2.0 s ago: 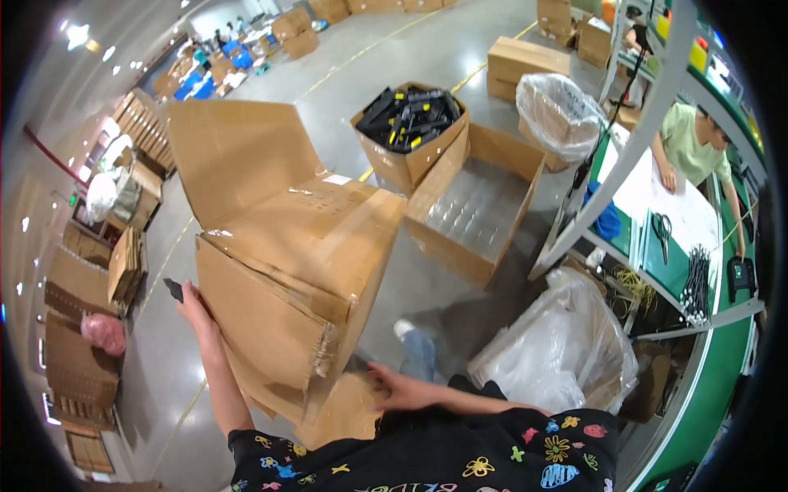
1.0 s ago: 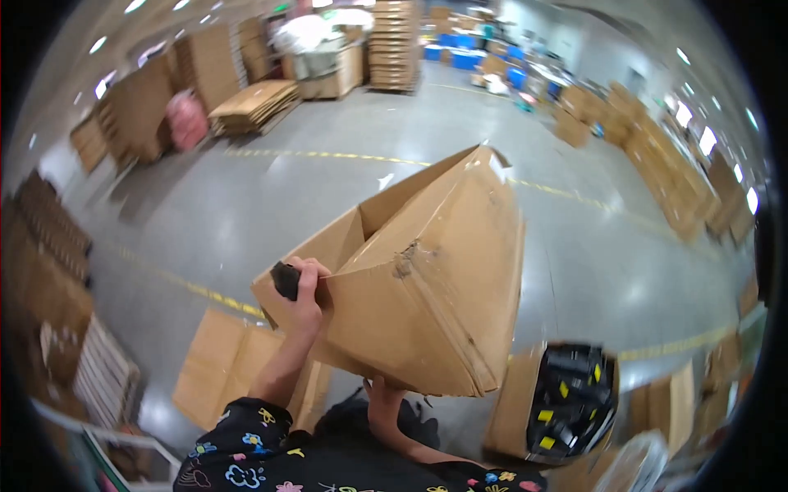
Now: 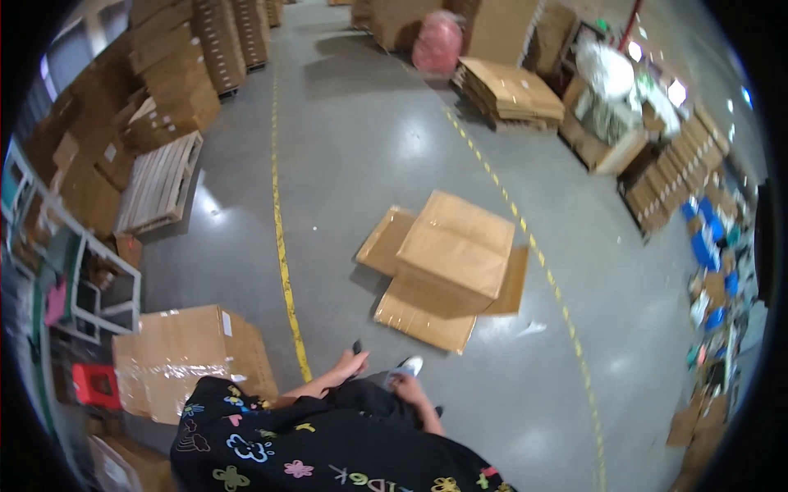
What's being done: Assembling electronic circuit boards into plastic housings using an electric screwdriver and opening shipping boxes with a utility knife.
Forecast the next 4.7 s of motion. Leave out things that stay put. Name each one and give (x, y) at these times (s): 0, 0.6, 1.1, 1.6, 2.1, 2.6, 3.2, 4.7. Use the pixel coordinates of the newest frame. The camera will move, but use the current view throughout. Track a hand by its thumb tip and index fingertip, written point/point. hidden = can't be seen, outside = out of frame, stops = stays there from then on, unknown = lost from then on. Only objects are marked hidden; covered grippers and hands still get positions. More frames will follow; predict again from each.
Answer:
worn empty cardboard box: (446, 264) (446, 264) (446, 264) (446, 264) (449, 269) (447, 265) (444, 265) (473, 263)
black utility knife: (357, 348) (442, 244) (442, 212) (462, 232) (528, 265) (520, 262) (512, 269) (437, 215)
left hand: (365, 349)/(363, 366) (447, 252)/(446, 258) (373, 209)/(374, 211) (415, 224)/(412, 227) (458, 233)/(464, 225) (457, 233)/(457, 229) (456, 234)/(455, 232) (487, 243)/(486, 244)
right hand: (387, 378)/(389, 372) (446, 242)/(441, 245) (443, 213)/(447, 214) (466, 235)/(463, 232) (529, 265)/(532, 266) (522, 261)/(523, 262) (514, 269)/(513, 268) (442, 214)/(441, 217)

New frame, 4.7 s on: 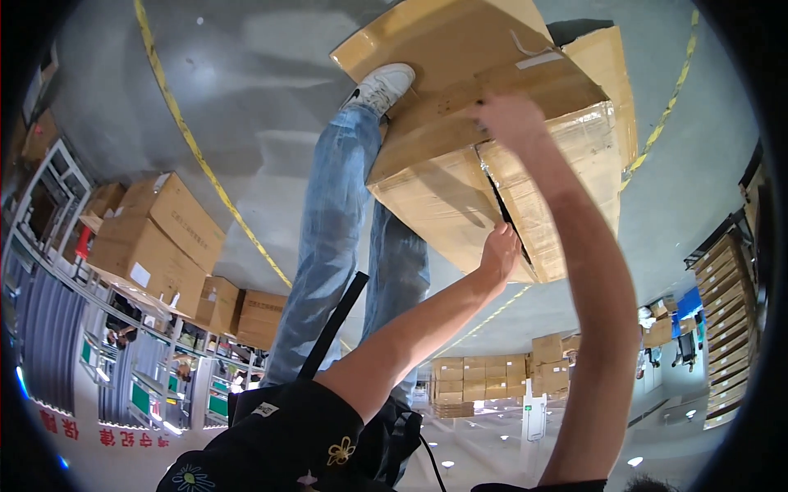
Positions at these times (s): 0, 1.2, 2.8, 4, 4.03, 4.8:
worn empty cardboard box: (499, 154) (481, 133) (502, 149) (524, 204) (530, 206) (510, 213)
black utility knife: (481, 105) (437, 109) hidden (461, 214) (463, 216) hidden
left hand: (506, 250)/(509, 236) (492, 225)/(495, 216) (497, 279)/(498, 276) (442, 255)/(468, 213) (441, 256)/(467, 214) (407, 208)/(415, 184)
right hand: (492, 122)/(485, 117) (444, 112)/(439, 111) (505, 98)/(498, 90) (475, 204)/(460, 198) (474, 207)/(461, 198) (443, 298)/(438, 289)

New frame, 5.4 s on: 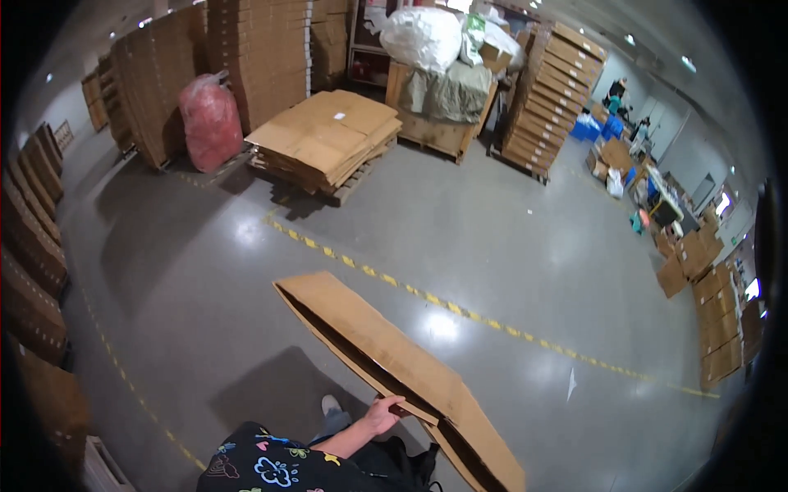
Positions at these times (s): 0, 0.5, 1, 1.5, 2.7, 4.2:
worn empty cardboard box: (400, 369) (297, 184) (284, 84) (330, 101) (313, 98) hidden
black utility knife: hidden (430, 331) (417, 118) (387, 165) (370, 163) (171, 264)
left hand: (400, 398)/(404, 391) (310, 219)/(314, 208) (295, 90)/(299, 83) (339, 154)/(342, 162) (292, 151)/(292, 155) (257, 315)/(259, 315)
right hand: outside (435, 315)/(429, 315) (416, 108)/(415, 112) (382, 163)/(382, 167) (367, 159)/(367, 164) (171, 262)/(173, 262)

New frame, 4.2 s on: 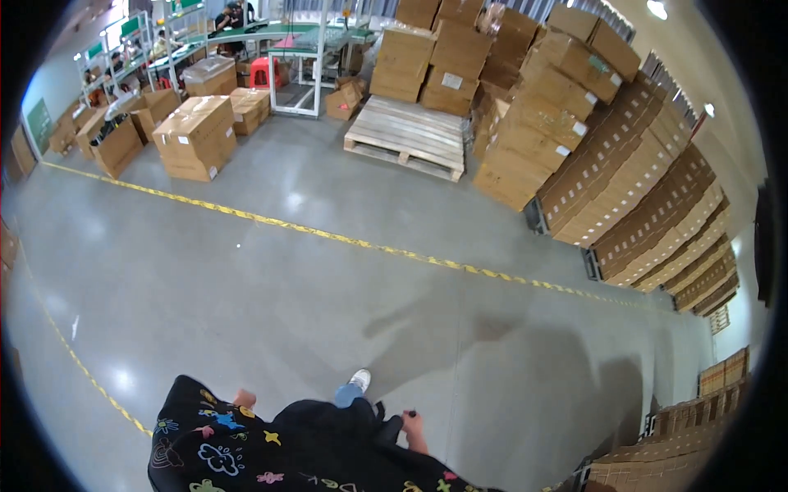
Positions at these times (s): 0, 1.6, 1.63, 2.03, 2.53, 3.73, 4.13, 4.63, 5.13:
black utility knife: (411, 415) (391, 159) (394, 159) (344, 140) (291, 101) (233, 110) (236, 89) (263, 74) (250, 107)
taped cardboard box with white labels: (195, 127) (195, 127) (195, 127) (195, 127) (195, 127) (201, 127) (212, 109) (241, 87) (236, 93)
left hand: (262, 396)/(260, 397) (323, 206)/(322, 212) (317, 198)/(317, 203) (282, 132)/(284, 136) (239, 145)/(242, 148) (192, 151)/(193, 157) (210, 137)/(212, 141) (242, 98)/(243, 98) (226, 152)/(227, 158)
right hand: (411, 417)/(410, 418) (393, 160)/(393, 162) (393, 160)/(393, 162) (341, 140)/(343, 143) (288, 103)/(289, 104) (229, 111)/(234, 113) (233, 90)/(235, 91) (262, 75)/(262, 75) (249, 109)/(250, 101)

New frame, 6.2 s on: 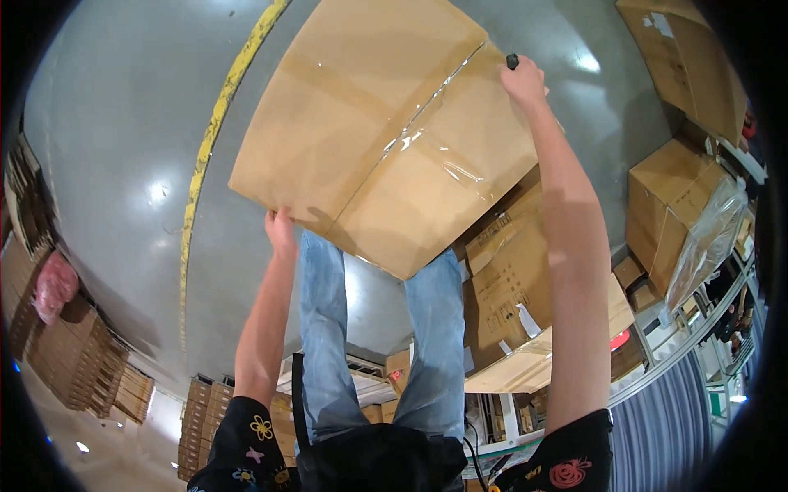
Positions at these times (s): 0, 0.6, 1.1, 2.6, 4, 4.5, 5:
black utility knife: (512, 61) (536, 116) hidden (577, 421) (514, 428) (469, 424) (476, 415)
large taped cardboard box: (394, 135) (379, 139) (598, 143) (558, 380) stops
left hand: (285, 203)/(281, 198) (267, 244)/(288, 235) (190, 310)/(256, 264) (753, 235)/(744, 229) (691, 267)/(691, 259) (688, 288)/(686, 279) (695, 300)/(692, 293)
right hand: (504, 66)/(514, 58) (524, 103)/(520, 121) unknown

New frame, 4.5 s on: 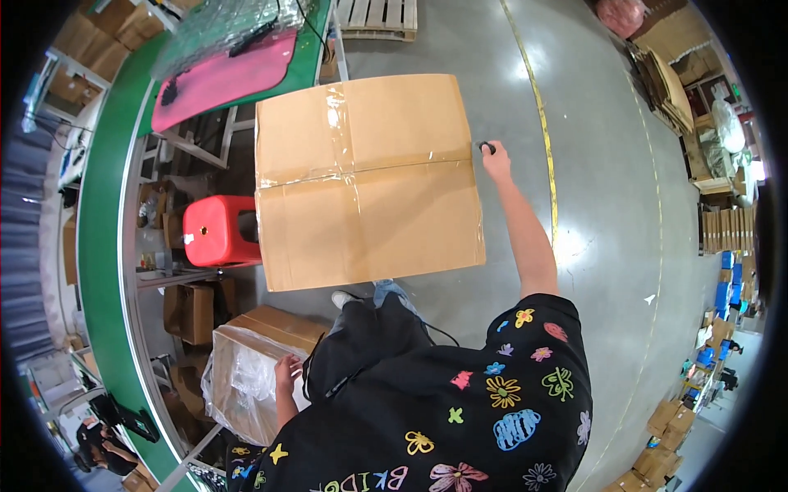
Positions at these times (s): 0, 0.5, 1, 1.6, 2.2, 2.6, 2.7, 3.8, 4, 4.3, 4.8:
black utility knife: (486, 148) (471, 146) (475, 181) (304, 167) (283, 204) (265, 75) (265, 101) (261, 204) (265, 200) (271, 182) (253, 196)
left hand: (289, 356)/(293, 355) (276, 365)/(281, 362) (274, 242)/(269, 239) (284, 245)/(274, 241) (290, 246)/(295, 246) (289, 240)/(282, 229) (288, 238)/(276, 225) (271, 239)/(277, 230) (248, 262)/(258, 262) (208, 298)/(216, 297) (208, 239)/(216, 239)
right hand: (483, 146)/(489, 142) (471, 145)/(467, 144) (476, 179)/(472, 177) (306, 167)/(302, 165) (282, 201)/(286, 204) (271, 84)/(270, 81) (266, 100)/(265, 97) (262, 205)/(265, 192) (266, 207)/(273, 198) (268, 184)/(281, 183) (254, 196)/(268, 198)

